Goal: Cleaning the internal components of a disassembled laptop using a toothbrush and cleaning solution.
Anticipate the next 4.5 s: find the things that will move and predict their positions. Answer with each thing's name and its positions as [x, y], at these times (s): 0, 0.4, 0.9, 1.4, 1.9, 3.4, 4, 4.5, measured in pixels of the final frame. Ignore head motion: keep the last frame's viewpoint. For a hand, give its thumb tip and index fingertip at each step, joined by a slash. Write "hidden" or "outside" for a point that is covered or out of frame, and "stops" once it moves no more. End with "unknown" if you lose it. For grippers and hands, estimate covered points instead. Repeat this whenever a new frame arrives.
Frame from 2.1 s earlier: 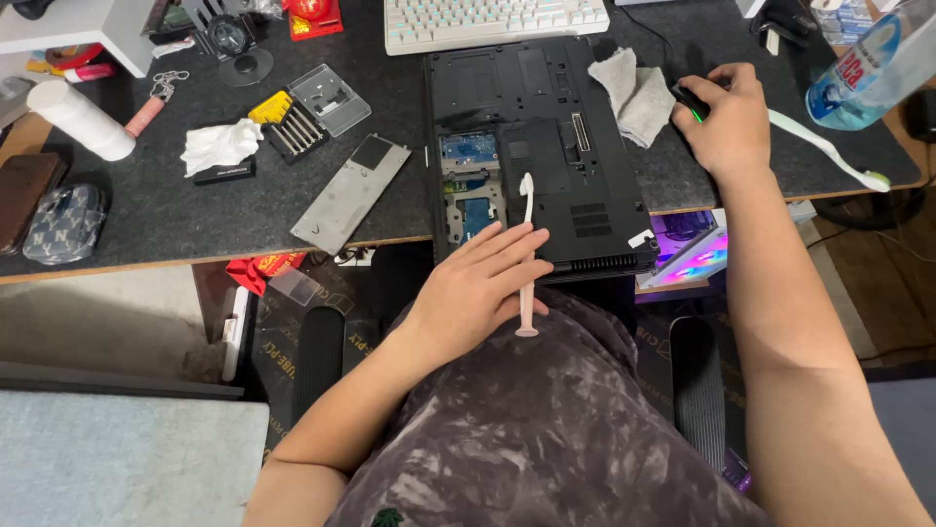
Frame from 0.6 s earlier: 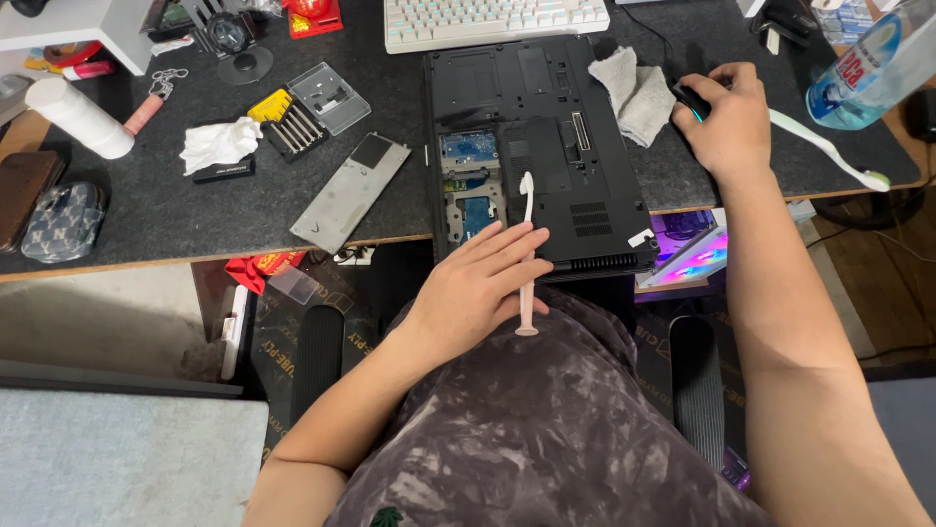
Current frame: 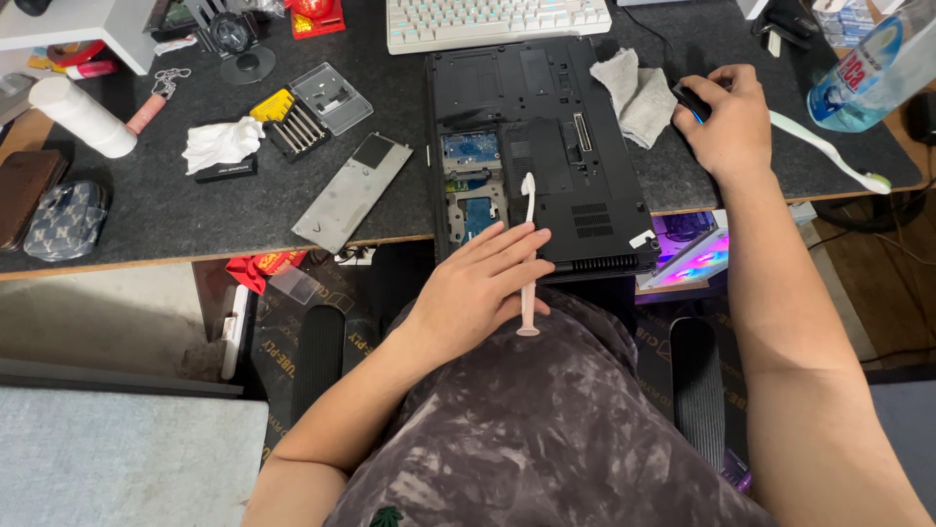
left hand: [545, 310]/[546, 265] [544, 310]/[546, 264] [543, 312]/[546, 271] [558, 313]/[557, 270] [549, 284]/[534, 263] [542, 301]/[527, 279] [537, 281]/[518, 266] [543, 299]/[532, 277]

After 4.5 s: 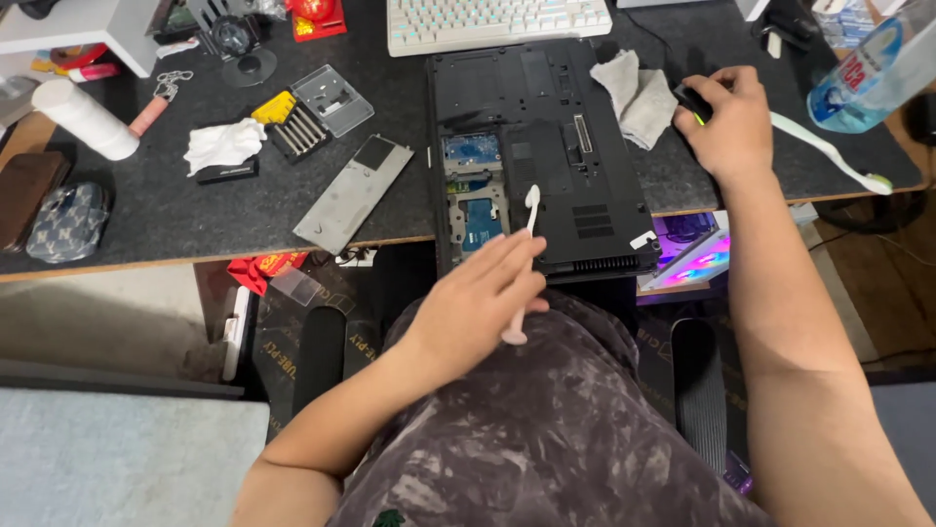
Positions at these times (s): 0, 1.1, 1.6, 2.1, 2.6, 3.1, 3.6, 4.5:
pink and white toothbrush: [524, 263] [521, 260] [523, 261] [522, 262] [523, 261] [523, 262] [524, 266] [495, 230]
left hand: [544, 301]/[533, 279] [542, 297]/[528, 278] [543, 300]/[530, 278] [543, 301]/[529, 280] [543, 301]/[530, 279] [543, 302]/[531, 280] [540, 316]/[535, 284] [506, 263]/[523, 238]
right hand: [683, 113]/[687, 83] [683, 115]/[691, 82] [682, 113]/[686, 89] [681, 114]/[684, 91] [686, 117]/[708, 79] [681, 113]/[693, 82] [680, 111]/[691, 87] [579, 48]/[583, 15]

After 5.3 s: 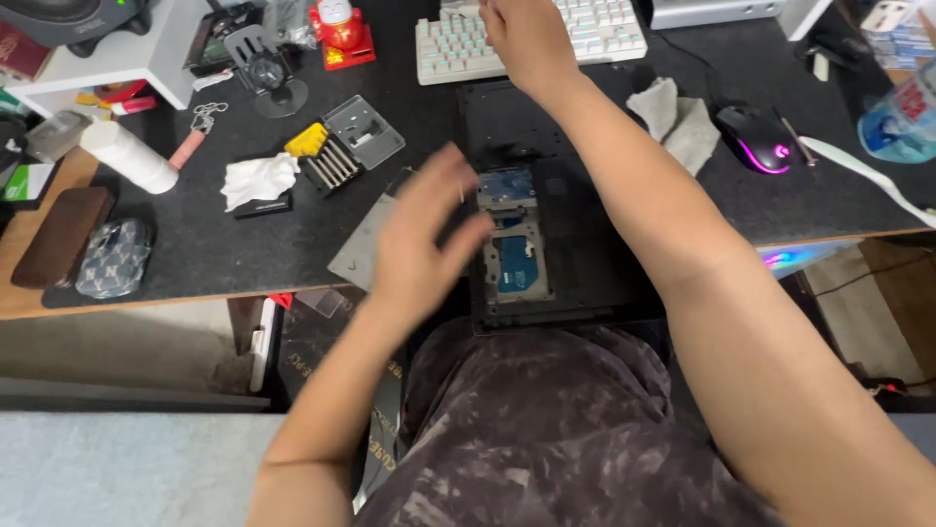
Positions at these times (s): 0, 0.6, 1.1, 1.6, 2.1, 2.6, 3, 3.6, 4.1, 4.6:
pink and white toothbrush: hidden hidden hidden hidden hidden hidden [587, 68] [499, 249] [591, 167] [583, 181]
left hand: [490, 227]/[474, 177] [505, 287]/[507, 259] [499, 282]/[502, 261] [495, 278]/[500, 257] [491, 272]/[499, 254] [488, 274]/[499, 257] [496, 293]/[509, 272] [493, 247]/[515, 230] [522, 320]/[517, 289] [520, 334]/[518, 305]
right hand: [488, 14]/[490, 24] outside [503, 13]/[495, 2] [521, 9]/outside outside outside [653, 83]/[639, 71] [558, 278]/[536, 245] [611, 183]/[607, 165] [603, 195]/[598, 180]

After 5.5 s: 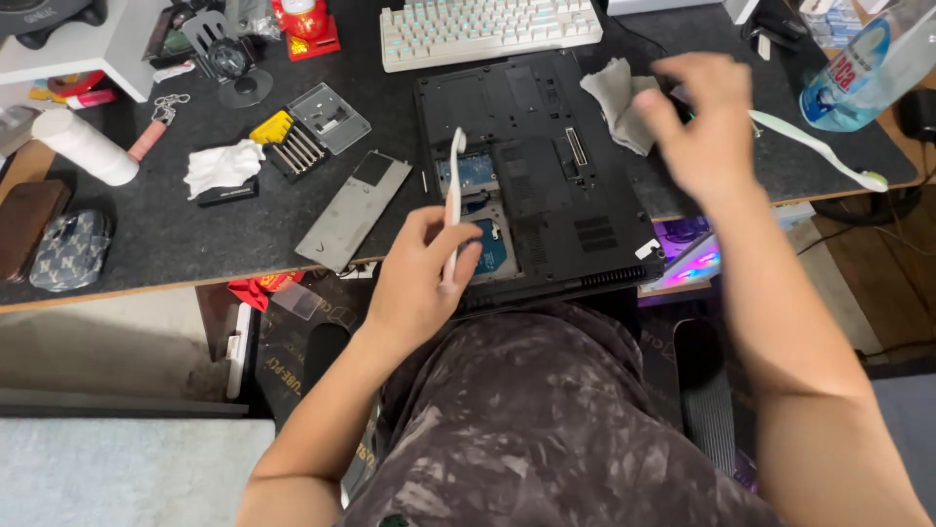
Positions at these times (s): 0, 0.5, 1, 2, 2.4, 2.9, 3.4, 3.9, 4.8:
pink and white toothbrush: [453, 209] [455, 240] [480, 260] [482, 273] [481, 272] [410, 152] [361, 31] [374, 3] outside
left hand: [477, 254]/[477, 232] [467, 273]/[472, 252] [485, 286]/[490, 271] [504, 284]/[503, 265] [501, 282]/[501, 267] [438, 160]/[439, 146] [379, 23]/[374, 18] outside/[390, 3] outside
right hand: [642, 99]/[658, 67] [670, 112]/[697, 72] [676, 112]/[688, 77] [676, 111]/[684, 81] [675, 112]/[682, 83] [676, 111]/[681, 84] [681, 111]/[692, 75] [679, 112]/[689, 75] [674, 114]/[684, 80]

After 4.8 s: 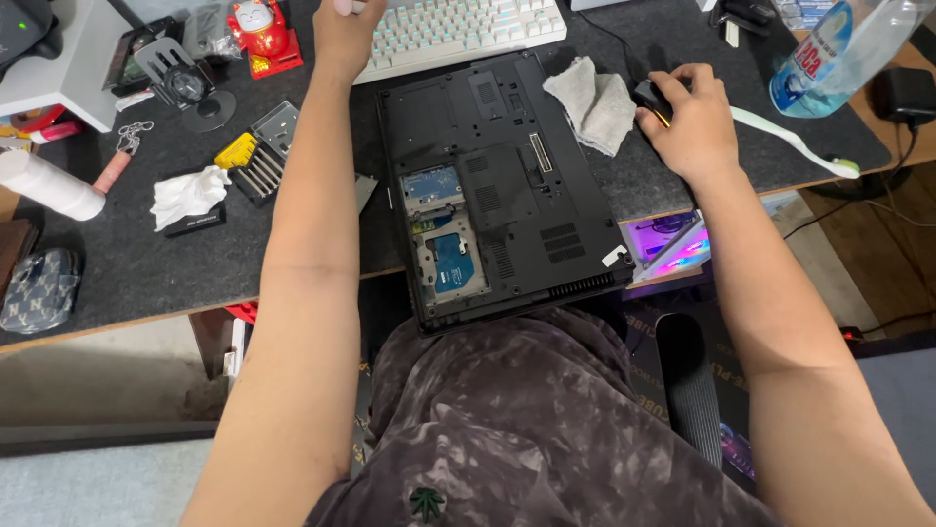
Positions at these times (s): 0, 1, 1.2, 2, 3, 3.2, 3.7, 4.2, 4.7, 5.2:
pink and white toothbrush: [348, 4] hidden hidden outside [447, 292] [443, 290] [441, 293] [441, 294] [447, 296] [459, 320]
left hand: [378, 1]/[366, 11] outside outside outside [473, 309]/[469, 293] [462, 296]/[465, 293] [457, 300]/[464, 299] [456, 299]/[463, 298] [470, 319]/[465, 295] [489, 360]/[471, 321]

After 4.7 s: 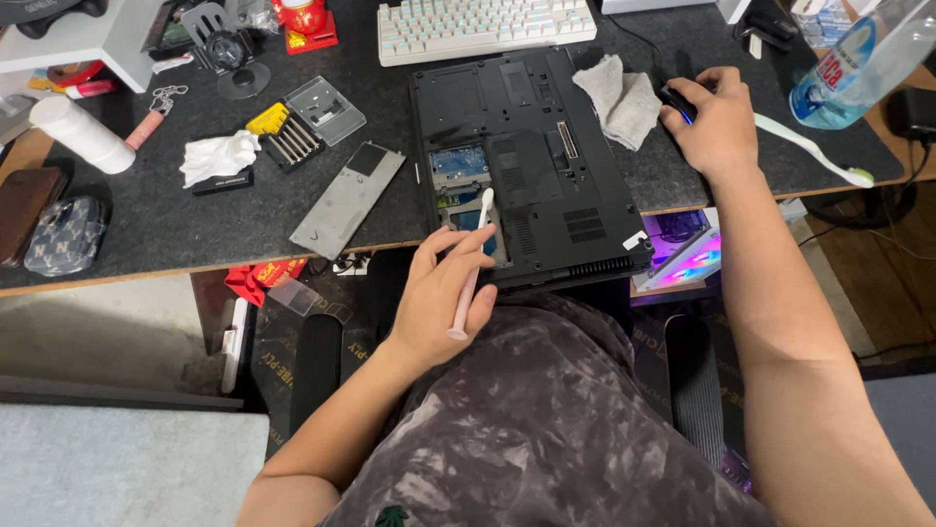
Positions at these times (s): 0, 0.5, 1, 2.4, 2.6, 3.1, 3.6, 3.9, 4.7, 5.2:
pink and white toothbrush: [474, 265] [482, 290] [490, 288] [482, 272] [490, 283] [488, 290] [489, 285] [484, 277] [488, 292] [481, 278]
left hand: [494, 289]/[491, 265] [507, 332]/[495, 290] [517, 320]/[512, 286] [506, 301]/[501, 281] [511, 315]/[511, 291] [511, 321]/[505, 296] [511, 319]/[508, 295] [507, 311]/[503, 291] [512, 323]/[508, 301] [495, 309]/[502, 293]

